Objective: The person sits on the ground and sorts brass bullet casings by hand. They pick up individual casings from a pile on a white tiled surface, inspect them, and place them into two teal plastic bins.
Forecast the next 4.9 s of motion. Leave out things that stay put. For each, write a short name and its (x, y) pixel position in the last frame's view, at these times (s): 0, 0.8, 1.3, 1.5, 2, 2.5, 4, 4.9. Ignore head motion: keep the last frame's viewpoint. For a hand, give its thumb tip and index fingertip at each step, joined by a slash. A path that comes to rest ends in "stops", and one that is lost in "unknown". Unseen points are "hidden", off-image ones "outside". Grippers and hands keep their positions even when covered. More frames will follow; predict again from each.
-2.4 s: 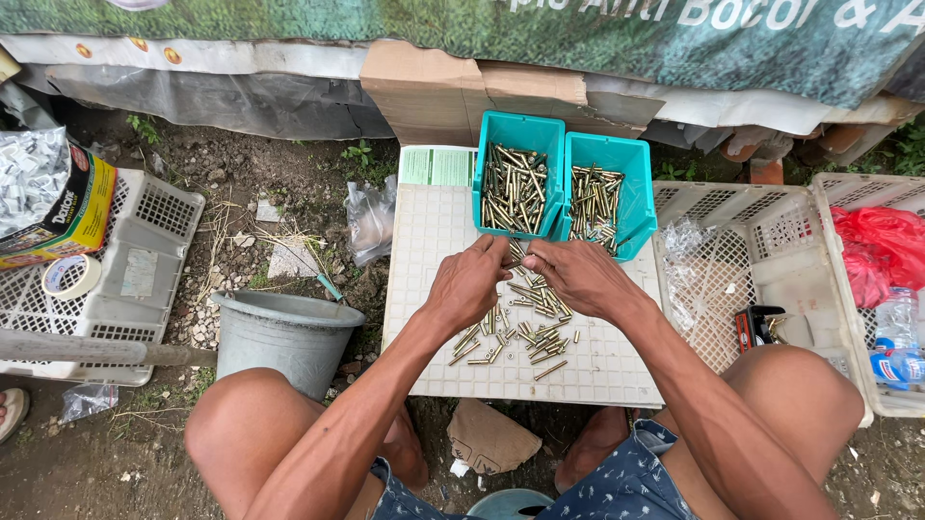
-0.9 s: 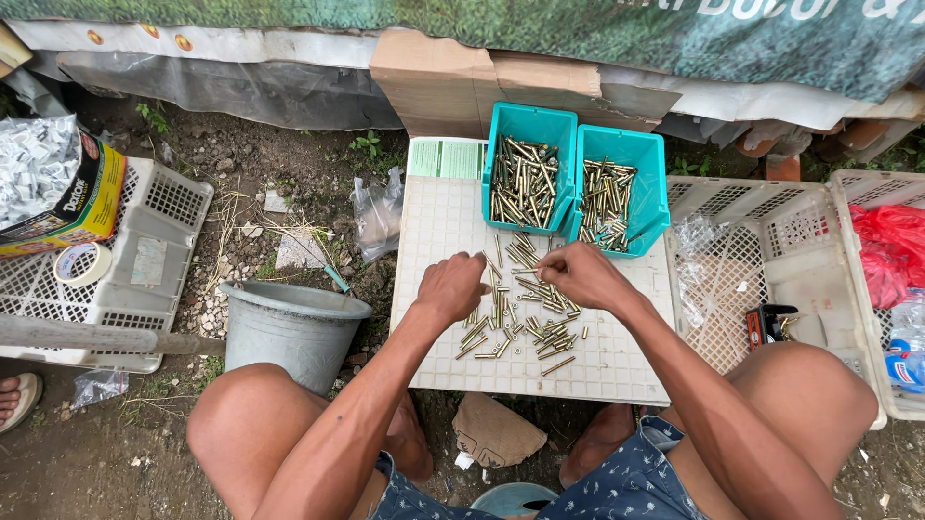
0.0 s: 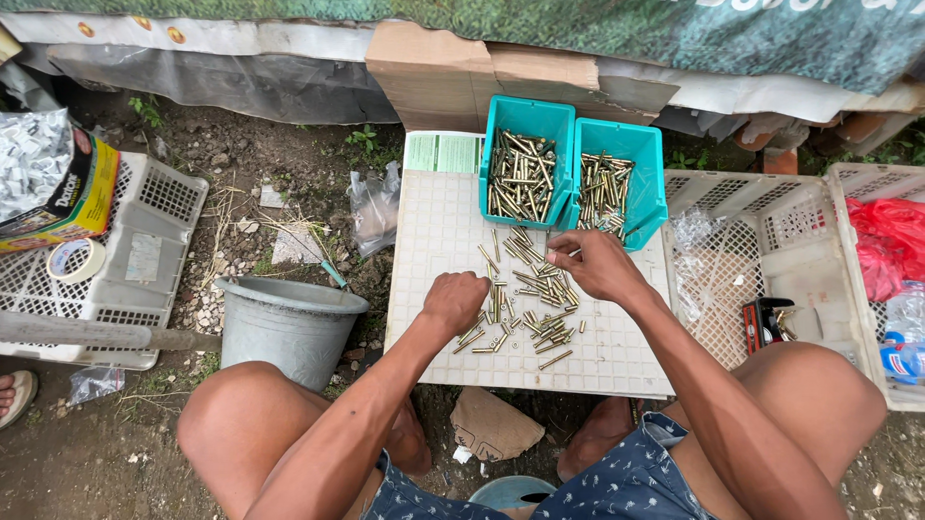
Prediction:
brass threaded bolt: hidden hidden hidden (500, 275) (476, 255) (468, 263) (493, 264) (477, 252)
left hand: (470, 304)/(477, 298) (497, 315)/(490, 308) (498, 305)/(494, 304) (499, 287)/(497, 289) (473, 268)/(479, 259) (467, 269)/(476, 268) (492, 270)/(503, 261) (478, 253)/(484, 256)
right hand: (553, 259)/(549, 248) (606, 300)/(598, 282) (580, 302)/(573, 289) (562, 303)/(556, 296) (533, 293)/(531, 295) (530, 298)/(532, 290) (505, 247)/(508, 276) (524, 304)/(526, 297)

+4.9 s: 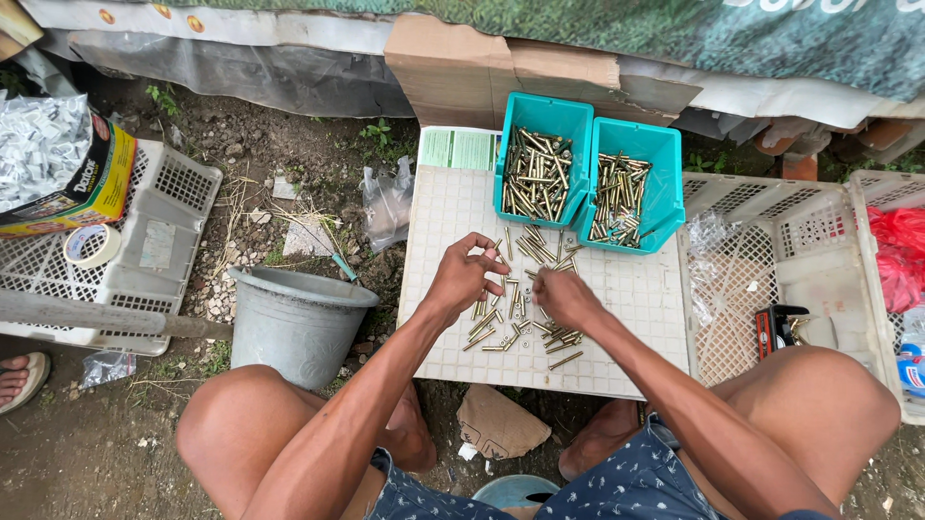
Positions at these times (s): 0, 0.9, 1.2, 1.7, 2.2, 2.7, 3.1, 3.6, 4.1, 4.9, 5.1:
brass threaded bolt: (491, 250) (509, 258) (506, 259) (495, 249) (493, 251) (491, 249) (491, 246) (495, 246) (493, 246) (504, 241) (502, 240)
left hand: (492, 251)/(498, 254) (513, 257)/(522, 258) (520, 260)/(519, 261) (498, 251)/(505, 255) (492, 254)/(503, 257) (496, 250)/(501, 255) (495, 249)/(499, 253) (499, 247)/(501, 253) (498, 237)/(500, 256) (504, 239)/(512, 245) (502, 239)/(510, 245)
right hand: (536, 304)/(537, 297) (521, 251)/(525, 233) (517, 251)/(519, 246) (535, 297)/(530, 295) (531, 305)/(535, 303) (547, 268)/(551, 265) (563, 246)/(558, 246) (587, 269)/(579, 257) (547, 302)/(541, 295) (605, 234)/(632, 221) (592, 233)/(619, 224)

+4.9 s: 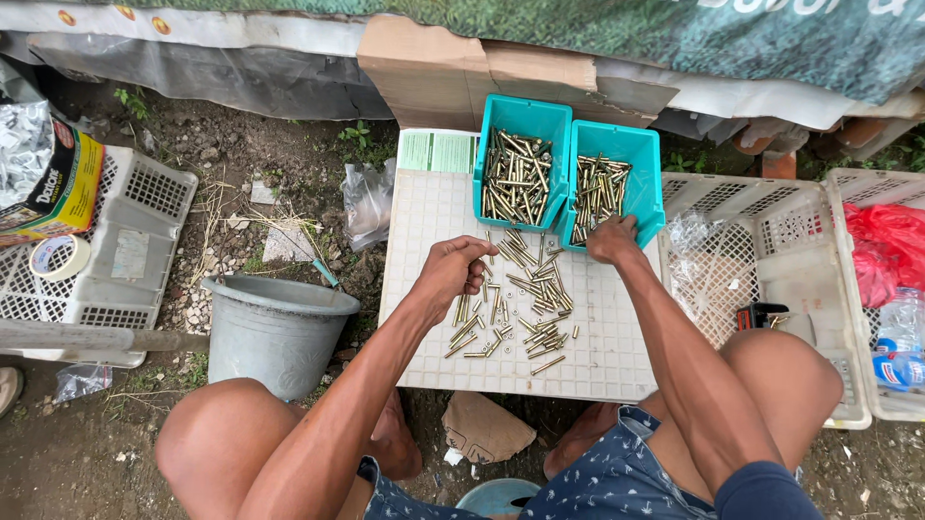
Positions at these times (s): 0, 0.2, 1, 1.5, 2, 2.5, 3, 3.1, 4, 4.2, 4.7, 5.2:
brass threaded bolt: (486, 248) (484, 248) (478, 255) (469, 260) (468, 262) (470, 259) (469, 257) (471, 257) (464, 253) stops
handful of small brass nuts and washers: hidden hidden hidden (581, 236) (581, 236) (584, 240) (590, 236) (589, 237) (599, 219) (597, 214) (501, 300) (504, 309)
left hand: (485, 247)/(494, 252) (483, 247)/(491, 252) (485, 254)/(493, 259) (476, 259)/(484, 266) (475, 261)/(483, 269) (478, 258)/(485, 268) (477, 258)/(484, 267) (478, 258)/(486, 268) (470, 252)/(477, 261) stops
right hand: (591, 236)/(618, 223) (577, 237)/(604, 227) (566, 263)/(573, 230) (574, 257)/(575, 234) (576, 254)/(576, 235) (569, 249)/(578, 236) (580, 251)/(581, 241) (576, 251)/(578, 245) (582, 227)/(587, 226) (576, 221)/(578, 221) (498, 309)/(494, 303) (526, 306)/(516, 301)

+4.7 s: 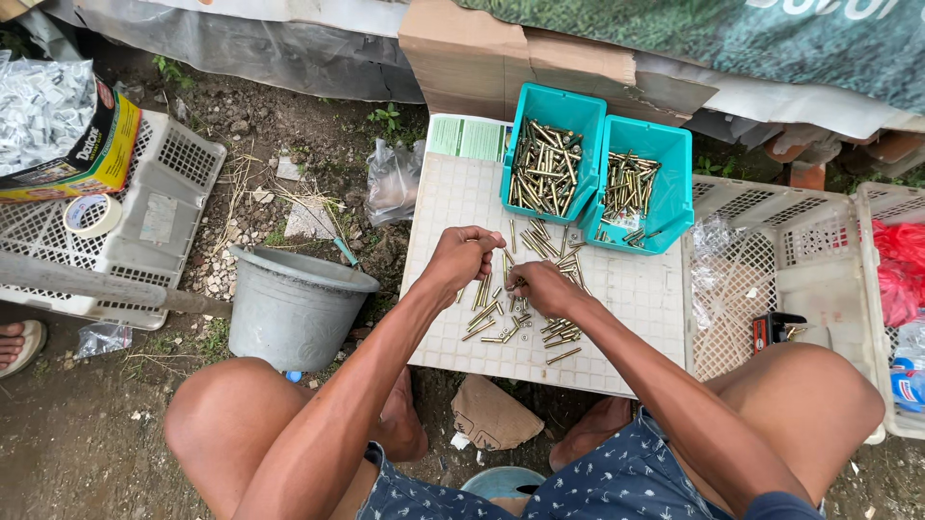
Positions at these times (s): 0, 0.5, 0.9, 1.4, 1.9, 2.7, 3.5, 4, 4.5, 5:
brass threaded bolt: (488, 237) (488, 238) (491, 240) (492, 243) (490, 239) (510, 242) (492, 232) (464, 238) (464, 241) (498, 242)
left hand: (498, 237)/(503, 246) (497, 237)/(504, 245) (500, 240)/(508, 248) (496, 232)/(508, 246) (498, 233)/(505, 244) (513, 243)/(518, 247) (505, 230)/(506, 235) (473, 238)/(475, 241) (471, 233)/(475, 238) (498, 238)/(500, 244)
right hand: (516, 296)/(512, 290) (544, 295)/(534, 290) (515, 315)/(517, 308) (518, 315)/(518, 309) (514, 296)/(517, 295) (525, 242)/(521, 231) (500, 244)/(508, 227) (518, 288)/(516, 289) (514, 291)/(517, 284) (513, 247)/(510, 231)

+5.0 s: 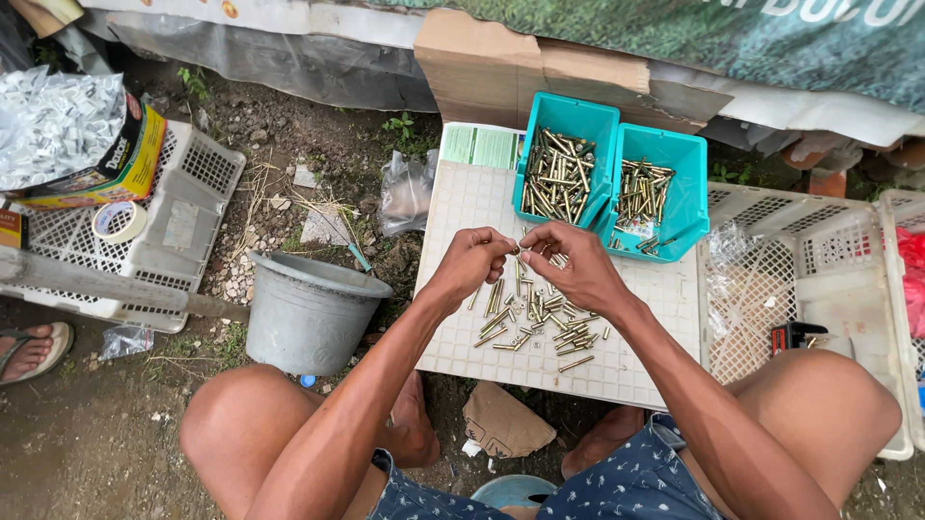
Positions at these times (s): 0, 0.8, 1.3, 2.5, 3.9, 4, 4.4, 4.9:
brass threaded bolt: (510, 250) (539, 254) (542, 255) (538, 261) (545, 250) stops
brass sleeve tube: (525, 253) (549, 255) (549, 255) (544, 261) (551, 250) stops
left hand: (510, 246)/(511, 252) (534, 252)/(535, 256) (535, 253)/(538, 257) (530, 260)/(532, 259) (535, 251)/(542, 249) (535, 249)/(542, 249) (531, 249)/(535, 253) (538, 250)/(547, 261)
right hand: (525, 255)/(522, 239) (560, 261)/(555, 251) (561, 261)/(558, 252) (553, 264)/(549, 253) (561, 249)/(559, 247) (560, 249)/(560, 248) (554, 247)/(557, 257) (563, 245)/(583, 274)

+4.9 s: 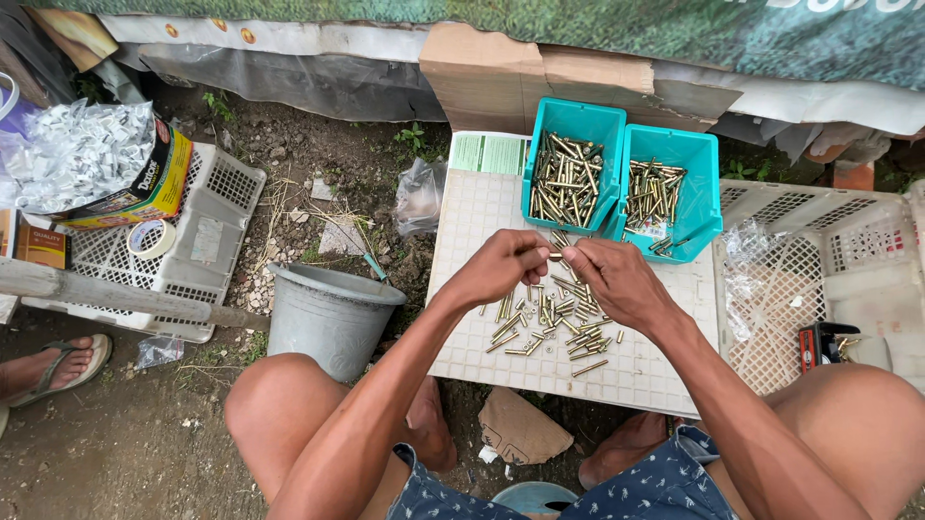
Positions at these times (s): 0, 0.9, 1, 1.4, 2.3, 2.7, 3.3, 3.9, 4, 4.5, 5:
brass threaded bolt: (552, 256) (559, 269) (563, 267) (556, 268) (547, 271) (547, 268) (549, 266) (550, 266) (551, 268) (551, 271) (525, 261)
brass sleeve tube: (556, 256) (563, 269) (567, 268) (561, 268) (550, 272) (550, 268) (551, 266) (553, 266) (554, 268) (552, 271) (528, 265)
left hand: (544, 254)/(553, 265) (533, 276)/(540, 286) (534, 278)/(537, 291) (524, 274)/(529, 289) (511, 280)/(521, 295) (513, 276)/(523, 290) (513, 271)/(533, 280) (513, 274)/(531, 277) (513, 277)/(533, 276) (520, 278)/(539, 285) (513, 294)/(517, 284)
right hand: (568, 248)/(590, 278) (579, 256)/(582, 296) (570, 268)/(573, 270) (567, 276)/(571, 264) (563, 264)/(580, 291) (561, 260)/(579, 286) (562, 254)/(576, 289) (564, 261)/(573, 285) (567, 259)/(574, 291) (561, 267)/(565, 289) (560, 304)/(560, 320)

